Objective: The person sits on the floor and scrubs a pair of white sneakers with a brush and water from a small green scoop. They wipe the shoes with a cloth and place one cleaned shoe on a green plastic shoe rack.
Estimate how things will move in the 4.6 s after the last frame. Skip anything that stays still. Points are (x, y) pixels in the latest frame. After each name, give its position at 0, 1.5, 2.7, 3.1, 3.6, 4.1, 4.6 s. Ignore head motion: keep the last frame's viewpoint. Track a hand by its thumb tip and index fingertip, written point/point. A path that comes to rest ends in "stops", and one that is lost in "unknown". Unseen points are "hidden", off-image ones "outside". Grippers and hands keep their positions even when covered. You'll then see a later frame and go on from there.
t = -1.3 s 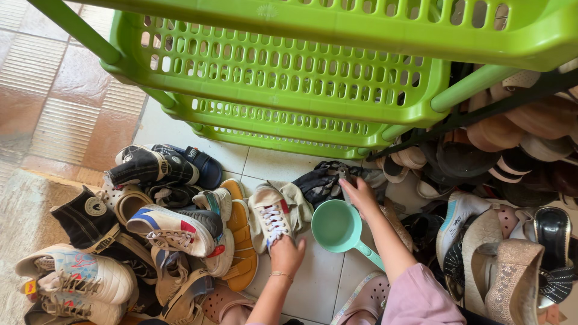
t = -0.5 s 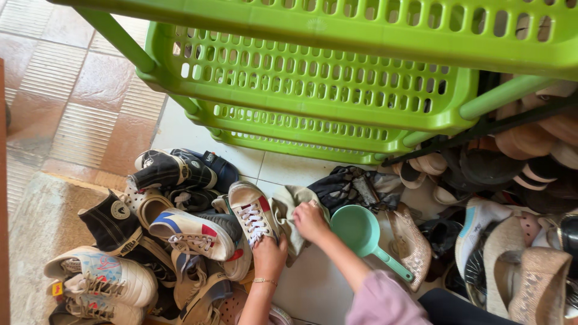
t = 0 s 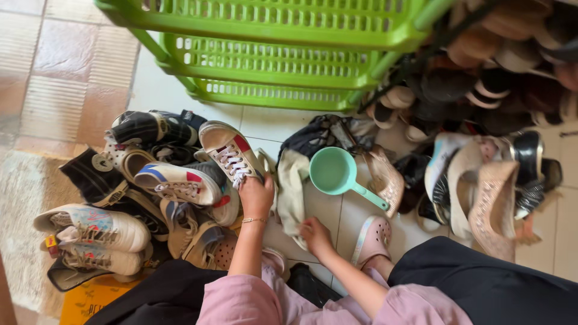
white sneaker with red and blue patches: (231, 155) (285, 180) (300, 164) (314, 130) (271, 163) (288, 179) (300, 172)
small green water scoop: (333, 171) (336, 169) (334, 208) (330, 199) (328, 179) stops
beige cloth: (291, 194) (311, 292) stops
left hand: (267, 174)/(260, 179) (300, 205)/(291, 193) (300, 181)/(300, 184) (323, 146)/(317, 154) (277, 166)/(279, 176) (284, 183)/(292, 177) (303, 184)/(308, 171)
right hand: (303, 227)/(305, 223) (350, 185)/(355, 196) (357, 229)/(367, 232) (350, 222)/(359, 228) (341, 200)/(343, 210) (352, 148)/(350, 147) (343, 152)/(348, 147)

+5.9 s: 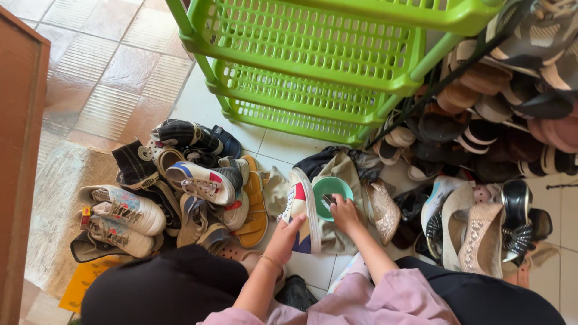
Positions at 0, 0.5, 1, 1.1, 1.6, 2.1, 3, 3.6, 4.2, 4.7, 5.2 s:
white sneaker with red and blue patches: (302, 209) (309, 205) (318, 213) (318, 216) (316, 213) (323, 221) (329, 224) (327, 227) (320, 223) (326, 223) (319, 219)
small dark scrub brush: (330, 200) (330, 196) (334, 205) (333, 216) (331, 208) (343, 189) (336, 172) (343, 185) (341, 201) (347, 174) (361, 178)
left hand: (301, 216)/(306, 208) (314, 203)/(322, 200) (316, 207)/(328, 207) (315, 206)/(327, 208) (312, 209)/(322, 208) (329, 229)/(332, 223) (334, 238)/(335, 228) (331, 237)/(334, 227) (325, 230)/(328, 226) (329, 242)/(330, 230) (316, 228)/(297, 215)
right hand: (334, 203)/(335, 193) (335, 203)/(338, 184) (335, 211)/(337, 194) (335, 226)/(338, 208) (332, 212)/(335, 197) (345, 201)/(344, 187) (340, 174)/(337, 163) (345, 190)/(344, 176) (341, 205)/(342, 188) (339, 183)/(345, 165) (348, 184)/(361, 168)

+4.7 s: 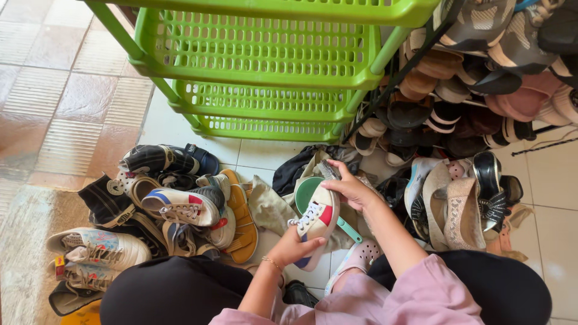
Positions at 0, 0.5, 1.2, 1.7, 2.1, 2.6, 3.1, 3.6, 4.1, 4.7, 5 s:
white sneaker with red and blue patches: (317, 223) (309, 221) (302, 222) (290, 233) (293, 232) (291, 234) (289, 230) (299, 207) (306, 188) (288, 190) (287, 191)
small dark scrub brush: (331, 171) (344, 173) (326, 198) (325, 208) (331, 201) (326, 207) (325, 206) (334, 189) (350, 183) (321, 207) (322, 196)
left hand: (323, 242)/(322, 230) (307, 230)/(287, 220) (325, 211)/(312, 181) (318, 225)/(312, 194) (323, 230)/(320, 197) (319, 229)/(314, 196) (315, 227)/(316, 196) (317, 225)/(326, 197) (302, 220)/(281, 192) (293, 183)/(305, 185) (295, 191)/(299, 190)
right hand: (324, 181)/(328, 162) (333, 181)/(344, 162) (329, 207)/(329, 189) (327, 202)/(328, 192) (336, 204)/(336, 195) (333, 206)/(334, 197) (330, 206)/(332, 196) (335, 191)/(334, 182) (340, 195)/(355, 170) (319, 216)/(326, 192) (321, 204)/(328, 184)

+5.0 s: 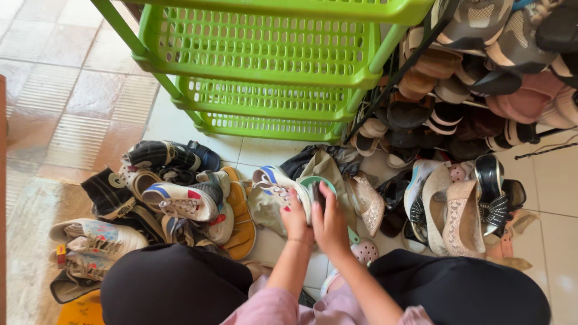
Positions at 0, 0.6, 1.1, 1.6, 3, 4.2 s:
white sneaker with red and blue patches: (284, 190) (281, 200) (288, 194) (299, 202) (288, 199) (308, 214)
small dark scrub brush: (317, 195) (312, 210) (312, 200) (316, 195) (321, 200) (337, 192)
left hand: (291, 191)/(296, 190) (289, 196)/(295, 198) (294, 200)/(295, 196) (302, 210)/(307, 205) (272, 204)/(273, 193) (302, 219)/(295, 219)
right hand: (316, 203)/(323, 183) (310, 217)/(314, 198) (312, 205)/(315, 192) (314, 197)/(317, 183) (319, 192)/(315, 198) (334, 210)/(327, 191)

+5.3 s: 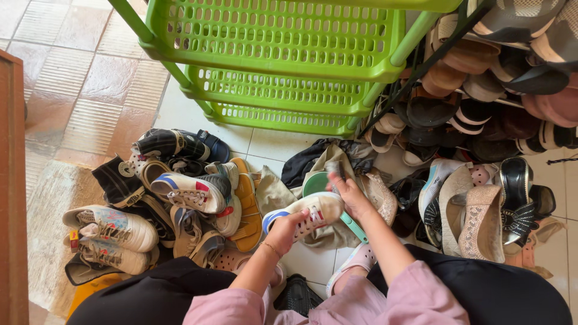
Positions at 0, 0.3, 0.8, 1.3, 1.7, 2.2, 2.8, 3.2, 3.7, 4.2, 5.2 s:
white sneaker with red and blue patches: (305, 215) (292, 206) (289, 197) (290, 176) (284, 176) (281, 178) (276, 173) (280, 173) (277, 175) (281, 193) (255, 203)
small dark scrub brush: (336, 173) (330, 188) (332, 173) (342, 179) (347, 185) (306, 157) (303, 160) (300, 145) (348, 190) (330, 197) (327, 201)
dark patterned cloth: (318, 153) (318, 153) (318, 153) (318, 153) (318, 153) (318, 153) (318, 153) (318, 153) (318, 153) (318, 153) (305, 120)
left hand: (306, 210)/(313, 213) (290, 200)/(296, 201) (285, 191)/(292, 192) (249, 169)/(290, 165) (245, 172)/(285, 164) (282, 177)/(292, 167) (270, 173)/(280, 162) (271, 175)/(282, 163) (262, 176)/(275, 167) (276, 196)/(285, 189) (282, 200)/(274, 209)
right hand: (331, 180)/(328, 183) (327, 196)/(339, 185) (331, 186)/(339, 168) (351, 178)/(342, 180) (348, 189)/(353, 176) (315, 177)/(317, 153) (315, 179)/(314, 158) (311, 162)/(313, 137) (350, 200)/(352, 186) (329, 207)/(332, 197) (352, 152)/(353, 150)

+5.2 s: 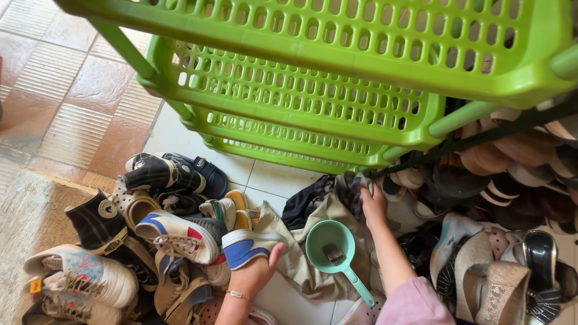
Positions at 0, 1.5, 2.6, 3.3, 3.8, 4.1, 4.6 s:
white sneaker with red and blue patches: (251, 246) (214, 249) (246, 236) (234, 209) (242, 227) (248, 187) (238, 202)
dark patterned cloth: (330, 194) outside (244, 316) outside outside outside outside
left hand: (282, 247)/(272, 254) (243, 263)/(245, 245) (224, 241)/(247, 216) (197, 221)/(225, 199) (189, 231)/(233, 209) (245, 235)/(260, 214) (246, 227)/(262, 217)
right hand: (362, 187)/(362, 184) (288, 222)/(287, 212) (310, 183)/(308, 161) (269, 238)/(265, 205) (291, 230)/(274, 231) (288, 225)/(274, 220) (248, 194)/(257, 177)

